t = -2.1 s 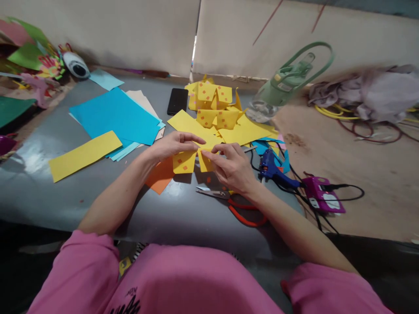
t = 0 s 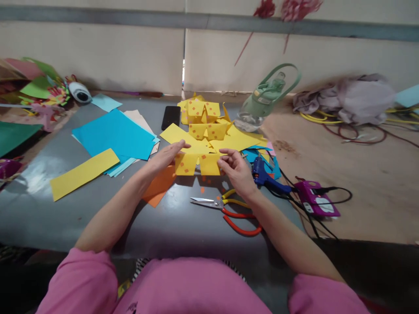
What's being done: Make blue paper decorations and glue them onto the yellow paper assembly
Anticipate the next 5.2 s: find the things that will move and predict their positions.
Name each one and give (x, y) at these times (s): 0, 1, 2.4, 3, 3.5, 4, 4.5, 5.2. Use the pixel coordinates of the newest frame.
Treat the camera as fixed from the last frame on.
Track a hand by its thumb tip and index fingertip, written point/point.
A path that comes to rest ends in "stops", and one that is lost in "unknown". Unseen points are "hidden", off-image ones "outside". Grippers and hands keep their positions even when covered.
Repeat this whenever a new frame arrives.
folded yellow paper piece with orange dots: (198, 163) (205, 159) (202, 153) (187, 139) (186, 136) (185, 138) stops
blue hot glue gun: (263, 174) (263, 174) (263, 174) (263, 174) (263, 174) (260, 173) (237, 161) (242, 161)
left hand: (187, 137)/(191, 147) (207, 166)/(205, 161) (205, 162)/(203, 158) (190, 142)/(187, 143) (190, 142)/(186, 142) (190, 142)/(188, 143) (190, 146)/(187, 145) (191, 149)/(190, 149)
right hand: (216, 159)/(220, 152) (216, 158)/(218, 160) (218, 158)/(219, 159) (217, 161)/(218, 165) (215, 178)/(214, 180) (262, 182)/(258, 171) (232, 170)/(229, 152) (219, 167)/(222, 161)

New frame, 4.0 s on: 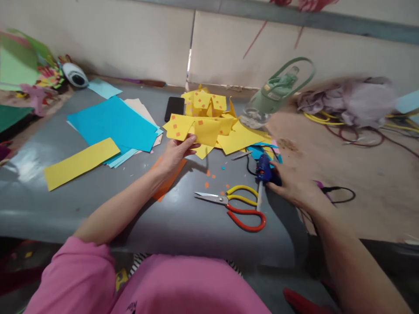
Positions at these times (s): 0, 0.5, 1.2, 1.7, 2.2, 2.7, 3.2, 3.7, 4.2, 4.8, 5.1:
blue hot glue gun: (265, 169) (248, 156) (254, 156) (228, 161) (232, 156) (229, 157) (229, 157) (229, 157) (229, 157) (229, 157) (233, 157)
left hand: (198, 134)/(195, 135) (197, 138)/(194, 137) (199, 141)/(196, 142) (203, 142)/(200, 143) (205, 142)/(203, 143) (204, 145)/(202, 144) (204, 145)/(200, 147) (203, 145)/(202, 148) (204, 144)/(203, 143) stops
right hand: (266, 179)/(263, 168) (242, 165)/(240, 146) (228, 161)/(231, 156) (213, 178)/(220, 167) (219, 164)/(220, 166) (218, 166)/(221, 167) (217, 166)/(224, 169) (217, 165)/(226, 170) (217, 165)/(226, 170) (216, 164)/(225, 170) (220, 165)/(225, 169)

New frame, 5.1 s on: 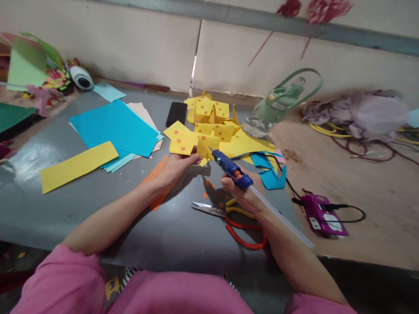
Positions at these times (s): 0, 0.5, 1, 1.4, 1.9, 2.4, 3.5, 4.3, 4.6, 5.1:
folded yellow paper piece with orange dots: (195, 144) (196, 146) (195, 144) (195, 142) (187, 138) (188, 137) (191, 140) stops
blue hot glue gun: (232, 170) (229, 170) (251, 167) (271, 174) (275, 182) stops
small orange paper square: (213, 187) (213, 187) (213, 187) (213, 187) (213, 187) (210, 184) (210, 152) (204, 147) stops
left hand: (202, 154)/(203, 150) (202, 155)/(202, 151) (202, 154)/(202, 150) (201, 155)/(199, 153) (195, 148)/(193, 142) (197, 148)/(193, 145) (200, 151)/(199, 147) (201, 153)/(201, 149) (200, 150)/(201, 145) (202, 151)/(203, 143)
right hand: (219, 177)/(224, 180) (216, 175)/(223, 180) (232, 172)/(235, 173) (257, 182)/(274, 183) (224, 183)/(224, 186) (214, 184)/(211, 186) (209, 152)/(214, 148) (207, 146)/(215, 141) (212, 150)/(208, 144) (207, 156)/(202, 144)

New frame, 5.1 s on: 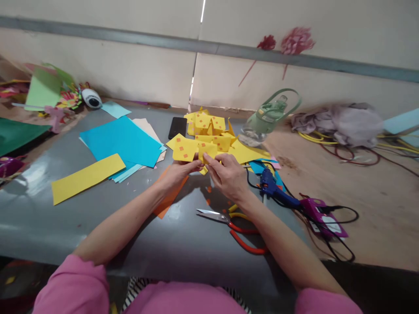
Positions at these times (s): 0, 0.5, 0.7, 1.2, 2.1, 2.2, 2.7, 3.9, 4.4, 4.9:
blue hot glue gun: (272, 186) (272, 186) (272, 186) (272, 186) (272, 159) (248, 164) (224, 176) (225, 175) (224, 176) (235, 173)
left hand: (204, 160)/(204, 153) (203, 161)/(202, 156) (202, 160)/(203, 154) (199, 159)/(199, 150) (199, 159)/(196, 154) (199, 158)/(196, 155) (200, 159)/(196, 157) stops
right hand: (208, 165)/(203, 154) (205, 167)/(203, 154) (213, 164)/(208, 151) (214, 168)/(216, 171) (259, 169)/(253, 171) (241, 170)/(235, 175) (217, 183)/(220, 187) (218, 183)/(225, 191) (218, 183)/(225, 192) (224, 179)/(228, 184)

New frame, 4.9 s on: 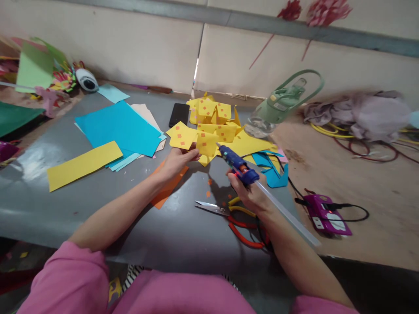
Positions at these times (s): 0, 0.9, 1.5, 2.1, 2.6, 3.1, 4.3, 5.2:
blue hot glue gun: (238, 166) (269, 183) stops
small orange paper square: (209, 182) (209, 183) (208, 182) (209, 181) (213, 173) (209, 155) (206, 150) (207, 148)
right hand: (227, 171)/(231, 177) (211, 181)/(210, 183) (212, 182)/(209, 184) (211, 181)/(210, 181) (213, 172)/(214, 174) (209, 154)/(218, 150) (207, 160)/(205, 148) (215, 155)/(216, 140)

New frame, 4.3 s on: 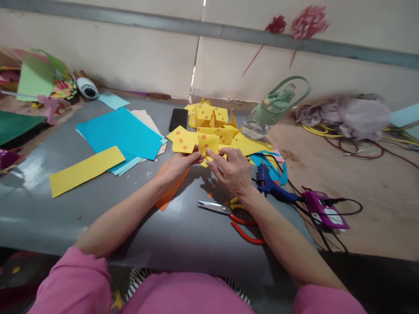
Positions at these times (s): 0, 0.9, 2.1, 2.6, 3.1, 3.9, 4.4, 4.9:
folded yellow paper piece with orange dots: (196, 143) (194, 142) (202, 138) (199, 129) (204, 128) stops
blue paper rectangle: (141, 140) (141, 140) (141, 140) (141, 140) (141, 140) (138, 136) (181, 136) (182, 136)
left hand: (203, 152)/(203, 150) (202, 151)/(201, 146) (183, 129)/(185, 129) (182, 113)/(186, 117) unknown
right hand: (208, 161)/(205, 150) (216, 156)/(217, 142) (217, 146)/(217, 139) unknown

